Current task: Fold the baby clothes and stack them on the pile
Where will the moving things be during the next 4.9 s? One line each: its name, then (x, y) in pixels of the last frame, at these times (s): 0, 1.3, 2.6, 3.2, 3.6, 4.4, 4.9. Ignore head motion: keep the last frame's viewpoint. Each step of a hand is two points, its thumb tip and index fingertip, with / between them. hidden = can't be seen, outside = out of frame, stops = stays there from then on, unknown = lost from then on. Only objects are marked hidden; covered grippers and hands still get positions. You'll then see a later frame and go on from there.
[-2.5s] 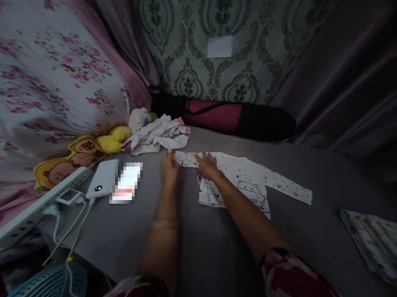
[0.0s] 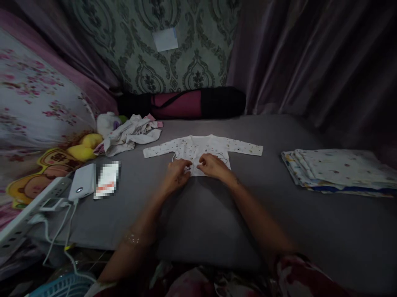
left hand: (186, 172)/(189, 166) (192, 161)/(193, 163) (181, 166)/(176, 167) (176, 174)/(174, 168) (182, 155)/(186, 152) (177, 155)/(181, 154) (176, 158)/(180, 151)
right hand: (201, 165)/(202, 162) (207, 155)/(205, 156) (226, 166)/(232, 171) (226, 174)/(234, 176) (211, 148)/(210, 151) (195, 145)/(195, 144) (196, 141)/(197, 143)

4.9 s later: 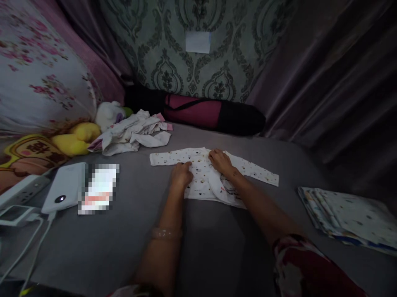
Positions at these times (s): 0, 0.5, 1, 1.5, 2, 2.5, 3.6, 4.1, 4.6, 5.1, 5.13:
white patterned long-sleeve baby shirt: (211, 175) (212, 175) (214, 175) (214, 175) (215, 176) (215, 175) (213, 174) (219, 178) stops
left hand: (187, 172)/(190, 164) (188, 173)/(190, 164) (210, 174)/(205, 174) (212, 178)/(208, 177) (208, 175)/(206, 171) (206, 179)/(204, 175) (205, 181)/(202, 175) (208, 176)/(207, 175) (222, 183)/(220, 173) (198, 171)/(196, 165) (193, 170)/(191, 165)
right hand: (211, 156)/(210, 158) (198, 161)/(199, 153) (220, 161)/(216, 159) (217, 163)/(215, 161) (215, 165)/(213, 157) (214, 156)/(211, 158) (220, 181)/(220, 168) (224, 209)/(218, 196) (224, 186)/(223, 174) (229, 211)/(224, 194) (230, 214)/(224, 196)

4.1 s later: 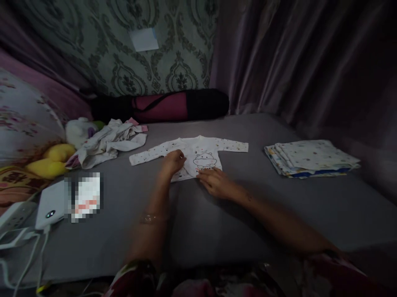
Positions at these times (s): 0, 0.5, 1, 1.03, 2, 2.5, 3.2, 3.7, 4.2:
left hand: (184, 158)/(184, 158) (199, 162)/(197, 154) (175, 157)/(174, 153) (171, 157)/(170, 155) (155, 148)/(155, 148) (173, 167)/(171, 164) (168, 164)/(165, 166) (169, 167)/(164, 166) (164, 167)/(164, 163)
right hand: (200, 179)/(195, 172) (201, 164)/(200, 154) (206, 181)/(202, 170) (206, 182)/(202, 171) (213, 182)/(206, 177) (213, 183)/(206, 177) (213, 184)/(206, 177) (213, 184)/(206, 177) (218, 174)/(211, 169)

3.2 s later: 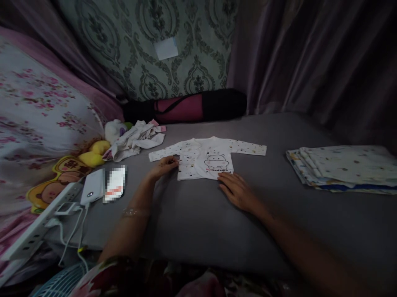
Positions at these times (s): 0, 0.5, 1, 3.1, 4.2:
left hand: (180, 163)/(177, 165) (181, 166)/(177, 165) (177, 166)/(177, 162) (228, 147)/(227, 141) (228, 154)/(222, 140)
right hand: (221, 186)/(216, 178) (221, 187)/(216, 179) (228, 176)/(222, 171) (263, 138)/(259, 136) (233, 129)/(230, 128)

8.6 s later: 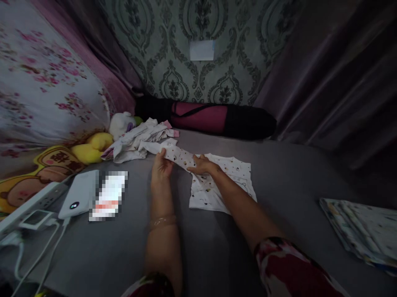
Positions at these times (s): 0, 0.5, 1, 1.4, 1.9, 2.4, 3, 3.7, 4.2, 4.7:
left hand: (166, 147)/(166, 145) (178, 145)/(176, 144) (199, 145)/(197, 148) (201, 144)/(209, 144) (197, 159)/(197, 151) (205, 163)/(208, 154) (211, 167)/(210, 160) (206, 167)/(202, 159) (204, 166)/(199, 159) (215, 169)/(214, 162)
right hand: (187, 170)/(193, 156) (195, 160)/(198, 154) (239, 163)/(231, 162) (238, 163)/(230, 161) (225, 168)/(229, 155) (221, 165)/(221, 156) (215, 169)/(214, 161) (227, 167)/(234, 161) (237, 169)/(245, 164) (218, 171)/(218, 161)

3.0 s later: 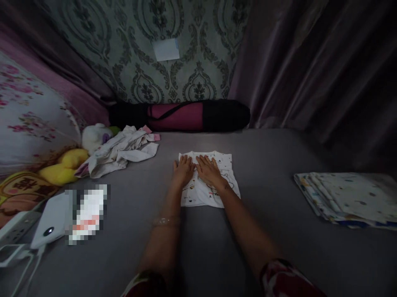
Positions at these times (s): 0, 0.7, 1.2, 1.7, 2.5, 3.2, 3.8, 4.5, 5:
white patterned long-sleeve baby shirt: (207, 179) (206, 180) (203, 179) (206, 178) (205, 178) (205, 181) (206, 178) (205, 180) (205, 169)
left hand: (194, 164)/(193, 158) (189, 165)/(185, 158) (187, 165)/(182, 158) (197, 165)/(197, 158) (198, 183)/(194, 172) (183, 207)/(185, 203) (182, 198)/(184, 196) (177, 199)/(183, 195) (177, 173)/(179, 174)
right hand: (197, 165)/(196, 157) (209, 161)/(215, 154) (219, 161)/(227, 155) (200, 166)/(199, 158) (217, 187)/(217, 174) (229, 212)/(223, 206) (229, 203)/(226, 203) (237, 198)/(229, 195) (234, 172)/(230, 170)

